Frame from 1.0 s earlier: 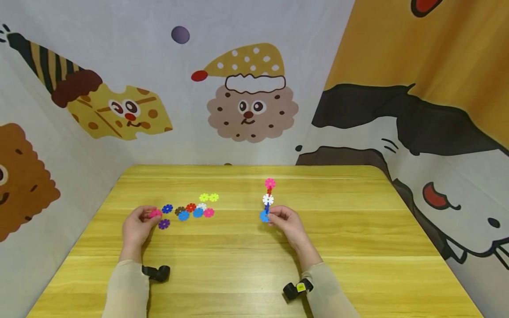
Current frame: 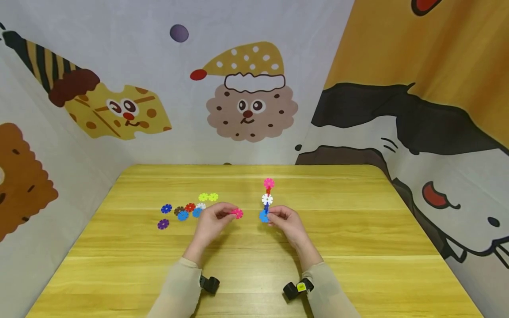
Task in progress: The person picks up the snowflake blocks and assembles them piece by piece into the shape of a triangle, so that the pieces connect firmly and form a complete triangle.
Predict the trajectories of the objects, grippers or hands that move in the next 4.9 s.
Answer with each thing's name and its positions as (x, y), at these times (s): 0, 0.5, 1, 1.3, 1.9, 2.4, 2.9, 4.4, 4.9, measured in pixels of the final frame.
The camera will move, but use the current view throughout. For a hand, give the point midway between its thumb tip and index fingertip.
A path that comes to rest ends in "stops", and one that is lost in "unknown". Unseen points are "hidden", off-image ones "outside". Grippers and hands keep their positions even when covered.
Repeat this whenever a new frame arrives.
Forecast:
pink snowflake block: (238, 214) (254, 214) (256, 215) (258, 214) (260, 214) (259, 212) (260, 212) (265, 213) (265, 213)
left hand: (237, 213) (254, 214) (256, 216) (257, 215) (260, 216) (258, 214) (260, 214) (177, 200) (167, 207)

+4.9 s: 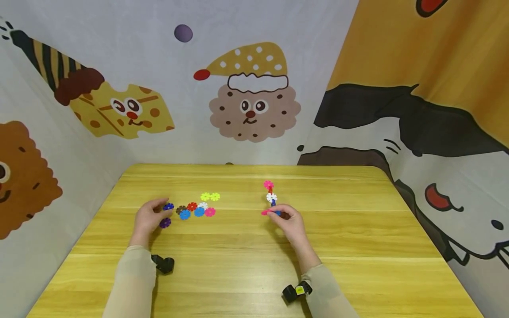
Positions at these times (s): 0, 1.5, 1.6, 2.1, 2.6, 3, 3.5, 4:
dark blue snowflake block: (169, 207) (187, 203) (195, 203) (240, 209) (255, 214) (256, 214) (259, 216) (261, 214)
left hand: (169, 206) (188, 203) (196, 203) (242, 210) (257, 215) stops

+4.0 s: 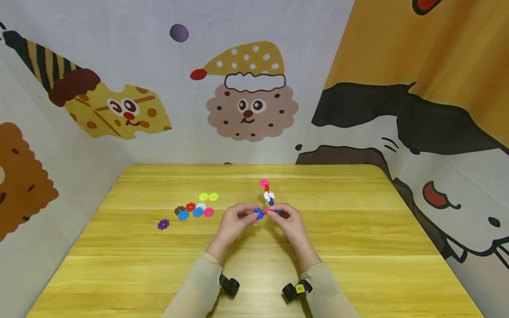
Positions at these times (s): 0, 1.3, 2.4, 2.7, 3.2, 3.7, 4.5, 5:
multicolored snowflake block chain: (269, 196) (278, 193) (285, 190) stops
pink snowflake block: (268, 212) (273, 208) (282, 205) stops
dark blue snowflake block: (259, 214) (265, 209) (274, 208) (277, 207) (278, 208) (277, 209) stops
purple snowflake block: (163, 224) (163, 224) hidden hidden hidden (163, 223) (167, 221) (206, 212)
left hand: (258, 213) (261, 211) (191, 215) (177, 213) (168, 218) (164, 224) (167, 222) (206, 214)
right hand: (270, 212) (268, 208) (277, 206) stops

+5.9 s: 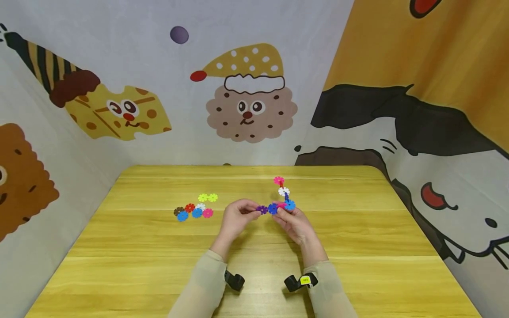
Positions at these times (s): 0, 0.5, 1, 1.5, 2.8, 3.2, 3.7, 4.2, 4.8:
left hand: (261, 211) (264, 211) (265, 211) (264, 208) (222, 210) (194, 210) (177, 211) (179, 215) (181, 212)

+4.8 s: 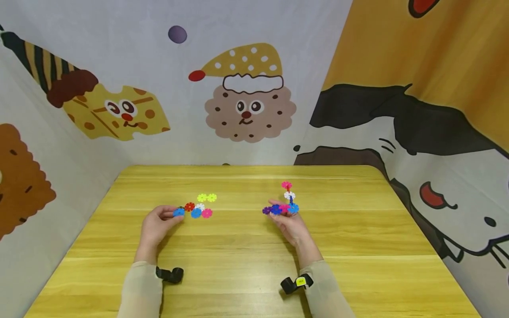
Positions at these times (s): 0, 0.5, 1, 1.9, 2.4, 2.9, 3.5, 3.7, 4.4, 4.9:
light blue snowflake block: (179, 212) (215, 209) (250, 213) (258, 213) (259, 213) (260, 212) (261, 212) (261, 211) (260, 211) (265, 211)
left hand: (180, 213) (216, 211) (252, 215) (260, 214) (260, 215) (261, 215) (262, 214) (262, 214) (258, 211) (263, 212)

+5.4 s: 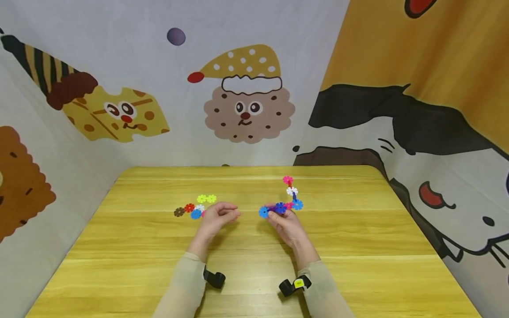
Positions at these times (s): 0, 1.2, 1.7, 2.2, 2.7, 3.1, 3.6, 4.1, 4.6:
brown snowflake block: (179, 212) (179, 212) (178, 212) (179, 215) (182, 214) (206, 212) (249, 215) (253, 215) (255, 214)
left hand: (238, 211) (181, 208) (182, 212) (180, 217) (183, 214) (207, 215) (248, 218) (254, 218) (257, 218)

